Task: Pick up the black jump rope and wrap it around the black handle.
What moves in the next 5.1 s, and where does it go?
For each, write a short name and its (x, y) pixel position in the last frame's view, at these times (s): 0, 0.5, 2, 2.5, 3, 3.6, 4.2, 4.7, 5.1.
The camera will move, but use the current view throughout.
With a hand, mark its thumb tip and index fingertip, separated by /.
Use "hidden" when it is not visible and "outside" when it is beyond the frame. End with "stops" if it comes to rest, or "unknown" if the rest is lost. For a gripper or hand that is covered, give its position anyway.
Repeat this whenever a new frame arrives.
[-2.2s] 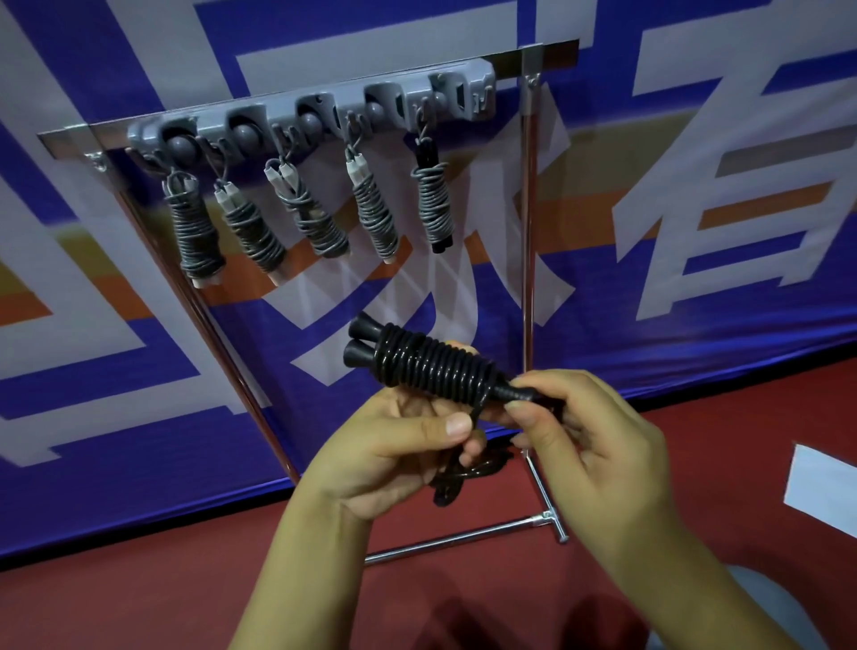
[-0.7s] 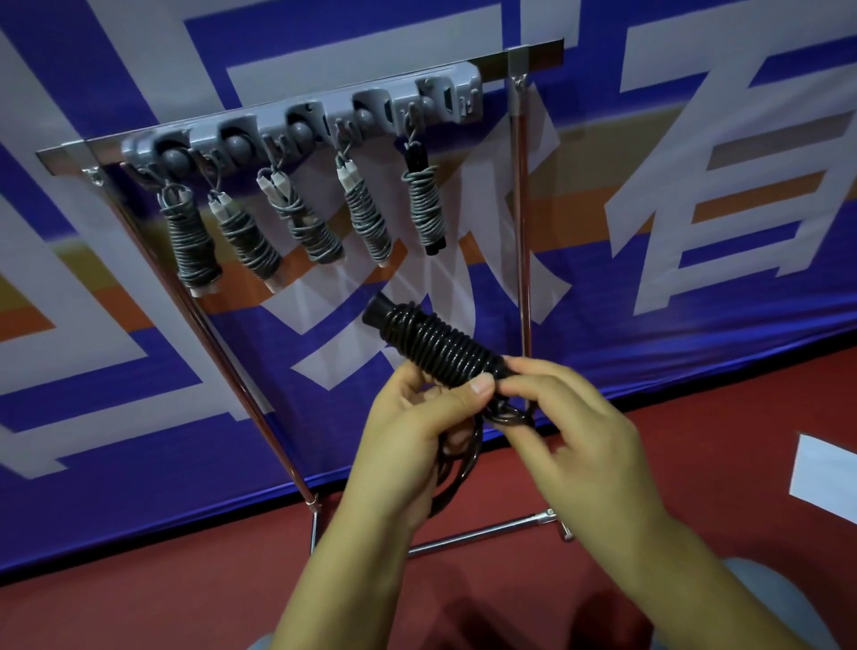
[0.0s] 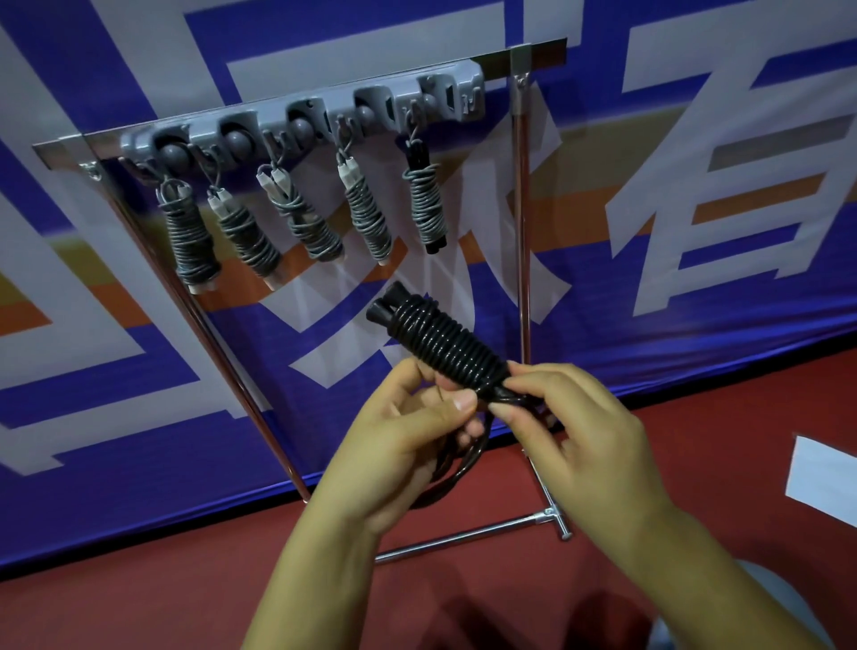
black jump rope with black handles: (453, 350) (441, 360) (465, 333) (501, 347) (512, 350) (540, 370) (544, 333) (562, 268) (562, 268)
left hand: (474, 405)/(465, 382) (481, 419)/(466, 399) (502, 397)/(484, 337) (533, 410)/(528, 350) (525, 414)/(518, 352) (494, 430)/(513, 367) (492, 367)/(519, 372) (523, 368)/(531, 367) (525, 378)/(519, 408)
right hand: (503, 400)/(503, 380) (505, 408)/(503, 389) (531, 382)/(515, 389) (482, 351)/(505, 283) (479, 361)/(492, 309) (524, 353)/(515, 308) (566, 295)/(544, 285) (560, 247)/(577, 236) (537, 251)/(590, 220)

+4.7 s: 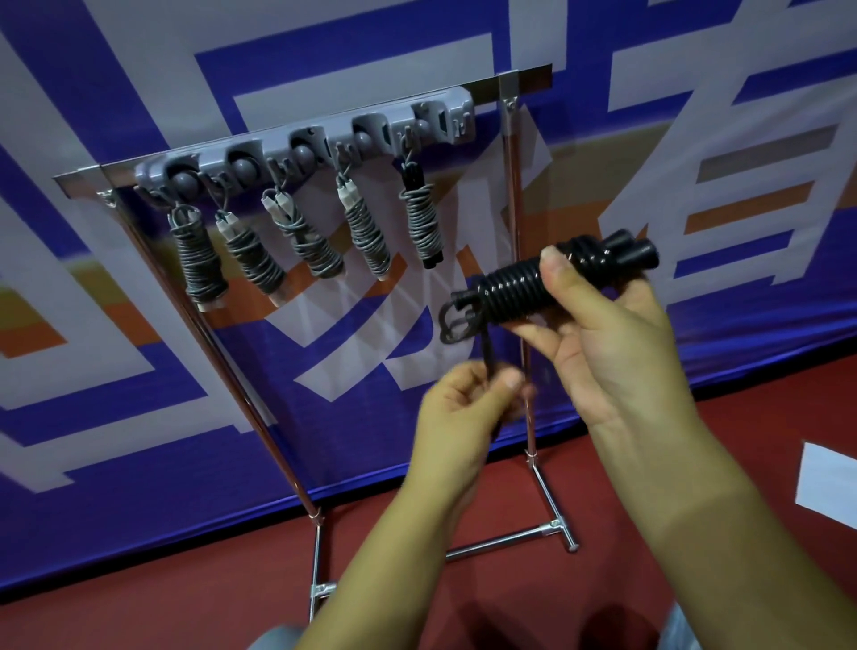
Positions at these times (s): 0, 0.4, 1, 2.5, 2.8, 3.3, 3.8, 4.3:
black jump rope with black handles: (545, 280) (543, 280) (512, 330) (556, 385) (554, 388) (561, 365) (547, 310) (551, 308)
left hand: (513, 375)/(520, 374) (512, 384)/(509, 414) (477, 383)/(465, 379) (444, 367)/(445, 373) (452, 409)/(493, 378) (486, 374)/(487, 362) (527, 370)/(540, 378) (542, 384)/(558, 378)
right hand: (540, 261)/(557, 250) (519, 265)/(566, 235) (482, 338)/(498, 282) (577, 389)/(510, 338) (558, 390)/(513, 343) (575, 363)/(528, 318) (551, 289)/(550, 272) (525, 299)/(575, 273)

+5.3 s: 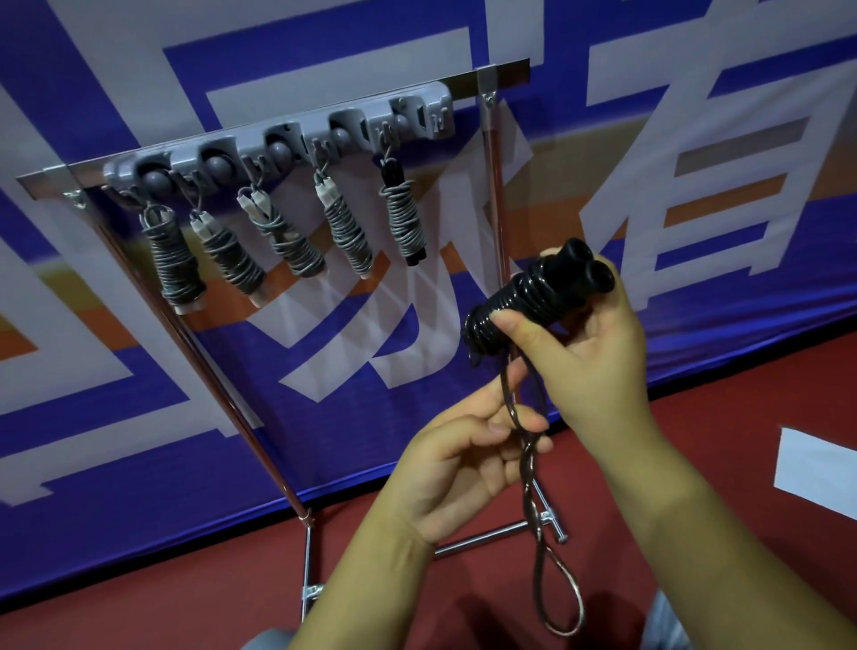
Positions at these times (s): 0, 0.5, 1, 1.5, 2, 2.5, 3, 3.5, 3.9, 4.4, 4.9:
black jump rope with black handles: (529, 302) (526, 309) (524, 317) (521, 387) (547, 397) (566, 313) (567, 289) (554, 304) (574, 291) (582, 258) (557, 292)

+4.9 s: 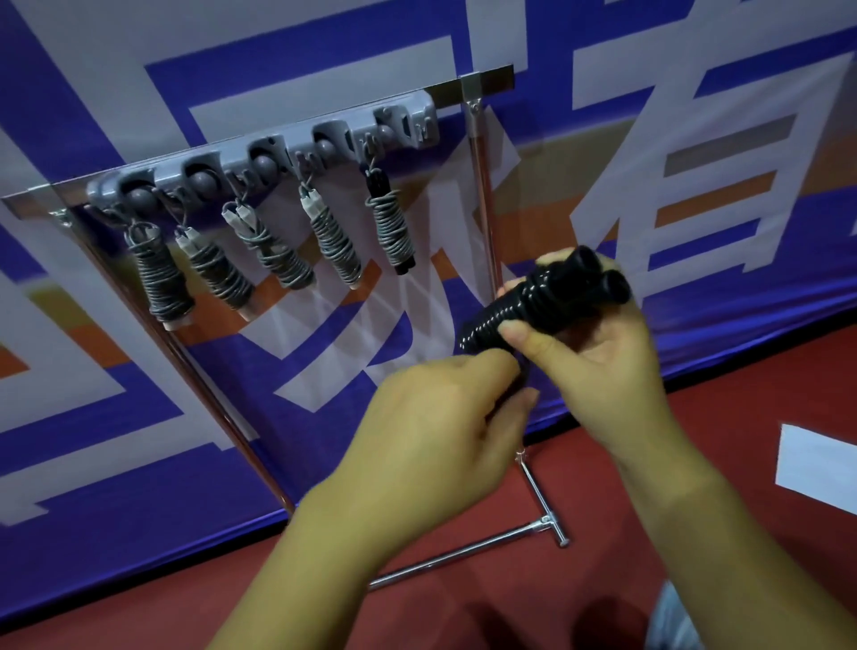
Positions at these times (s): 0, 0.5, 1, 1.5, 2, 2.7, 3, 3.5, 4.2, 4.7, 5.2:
black jump rope with black handles: (536, 306) (523, 357) (544, 314) (556, 306) (565, 298) (571, 289) (557, 298) (549, 317) (563, 305) (540, 317) (536, 317)
left hand: (535, 394)/(508, 399) (462, 347)/(464, 351) (495, 384)/(508, 373) (522, 398)/(515, 399) (509, 393)/(530, 377) (479, 354)/(459, 348) (486, 347)/(475, 335) (509, 392)/(437, 343) (453, 368)/(440, 336) (429, 371)/(423, 337) (433, 343)/(431, 339)
right hand: (505, 326)/(540, 260) (523, 330)/(515, 322) (561, 290)/(559, 273) (558, 289)/(580, 269) (570, 282)/(594, 268) (597, 269)/(598, 246) (586, 270)/(561, 257) (571, 290)/(562, 274) (564, 300)/(591, 270) (514, 314)/(559, 283) (516, 312)/(551, 287)

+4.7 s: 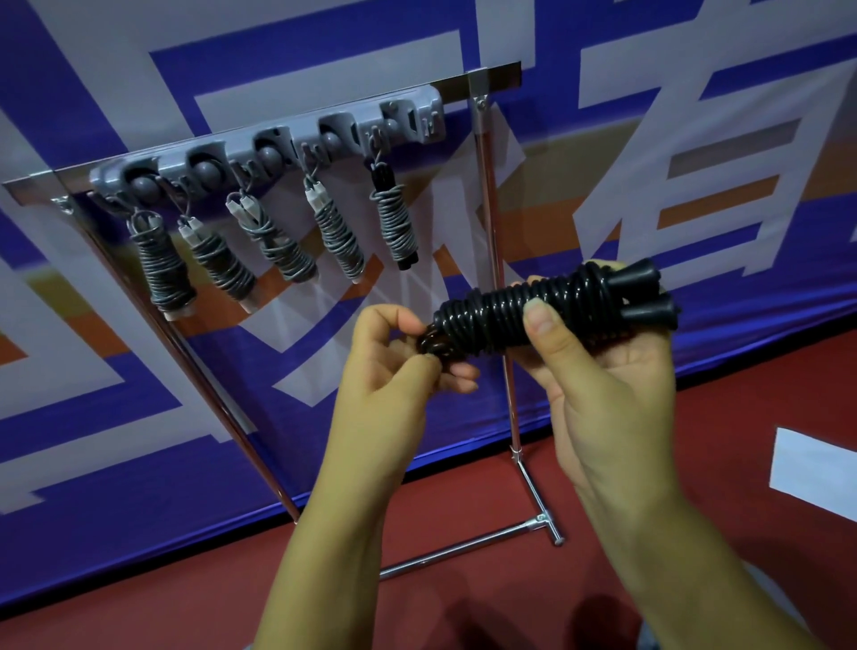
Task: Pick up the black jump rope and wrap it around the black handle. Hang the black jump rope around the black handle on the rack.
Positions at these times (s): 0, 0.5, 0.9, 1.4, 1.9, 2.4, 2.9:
black jump rope with black handles: (546, 312) (542, 313) (533, 327) (511, 351) (450, 343) (499, 207) (480, 232)
left hand: (434, 365)/(428, 331) (437, 337)/(437, 333) (414, 331)/(418, 327) (454, 296)/(454, 297) (432, 198)/(428, 195) (415, 96)/(413, 92) (426, 154)/(434, 120)
right hand: (522, 309)/(567, 279) (523, 307)/(557, 283) (513, 327)/(566, 295) (508, 330)/(512, 336) (425, 237)/(425, 256) (440, 112)/(433, 137) (447, 151)/(442, 175)

